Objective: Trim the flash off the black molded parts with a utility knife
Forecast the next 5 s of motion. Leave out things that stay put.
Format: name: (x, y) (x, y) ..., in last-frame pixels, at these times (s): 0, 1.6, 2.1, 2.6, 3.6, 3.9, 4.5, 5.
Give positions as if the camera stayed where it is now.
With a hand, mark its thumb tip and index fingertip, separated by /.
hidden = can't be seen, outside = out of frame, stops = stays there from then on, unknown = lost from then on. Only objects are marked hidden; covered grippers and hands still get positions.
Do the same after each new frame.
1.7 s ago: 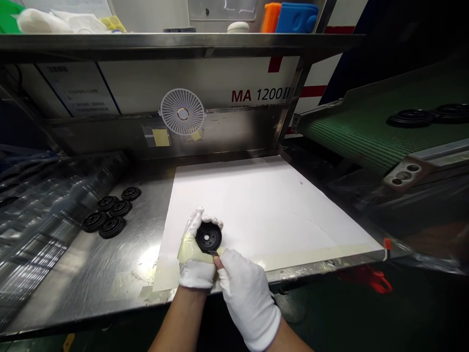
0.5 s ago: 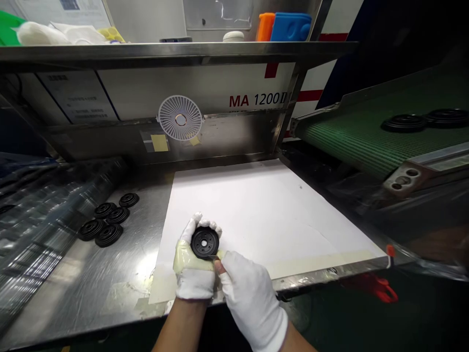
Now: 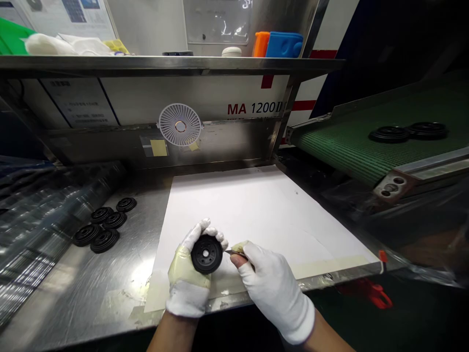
black round molded part: (207, 254) (225, 257) (225, 265) (229, 271) (222, 283) stops
small trimming blade: (236, 253) (290, 298) (290, 298) hidden hidden hidden hidden hidden
long white and black utility knife: hidden hidden hidden (326, 277) (286, 280) (284, 278) (272, 274) (279, 280)
left hand: (202, 225)/(208, 225) (216, 244)/(218, 221) (214, 241)/(226, 232) (221, 244)/(232, 244) (214, 253)/(240, 280) (214, 256)/(237, 279) (210, 258)/(237, 277) (212, 260)/(227, 275)

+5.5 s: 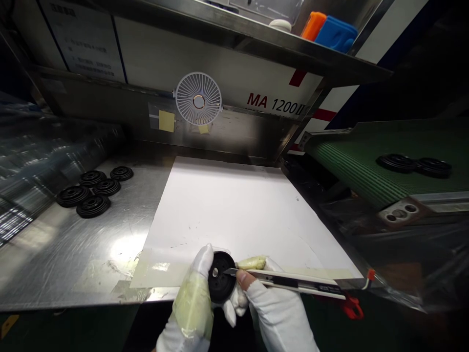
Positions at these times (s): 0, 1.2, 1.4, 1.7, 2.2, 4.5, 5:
black round molded part: (396, 162) (396, 162) (396, 162) (396, 162) (396, 162) (383, 157) (298, 196)
small trimming blade: hidden hidden hidden hidden hidden (403, 139) (336, 141)
long white and black utility knife: (287, 282) (289, 280) (284, 278) (298, 275) (283, 281) hidden hidden
left hand: (214, 248)/(220, 265) (214, 244)/(227, 274) (215, 245)/(231, 266) (225, 255)/(222, 245) (228, 266)/(219, 255) unknown
right hand: (237, 267)/(243, 298) (240, 267)/(245, 302) (238, 268)/(242, 306) (262, 261)/(264, 274) (245, 259)/(247, 265) (386, 156)/(402, 138) (360, 153)/(346, 156)

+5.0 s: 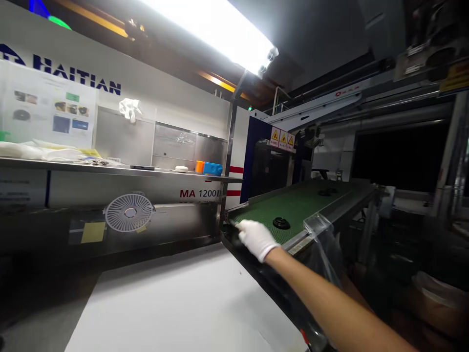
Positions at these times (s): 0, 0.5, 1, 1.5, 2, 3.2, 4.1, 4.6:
black round molded part: (224, 281) outside outside outside outside outside outside outside
small trimming blade: (234, 223) (167, 346) outside outside outside outside outside outside
right hand: (243, 232)/(239, 234) outside outside outside outside outside outside outside

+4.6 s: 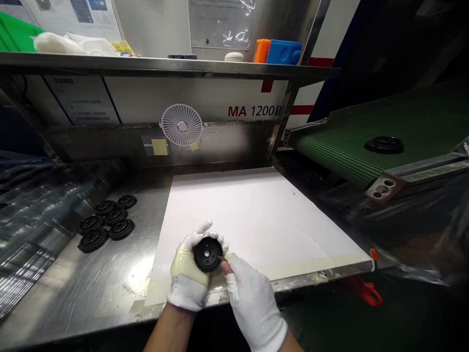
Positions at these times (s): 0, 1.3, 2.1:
black round molded part: (208, 254) (199, 250) (200, 247)
left hand: (205, 234)/(209, 223) (195, 231)/(191, 226) (194, 228)/(192, 222)
right hand: (226, 265)/(224, 273) (230, 262)/(228, 280) (230, 256)/(229, 271)

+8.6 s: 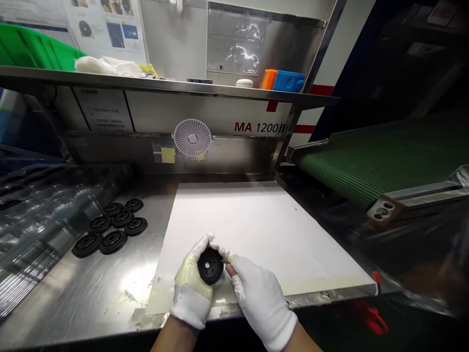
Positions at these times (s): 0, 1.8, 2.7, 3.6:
small trimming blade: (225, 261) (211, 277) (219, 275) (221, 271)
right hand: (232, 266)/(229, 274) (218, 281)/(215, 291) (225, 279)/(221, 286) (226, 278)/(223, 281)

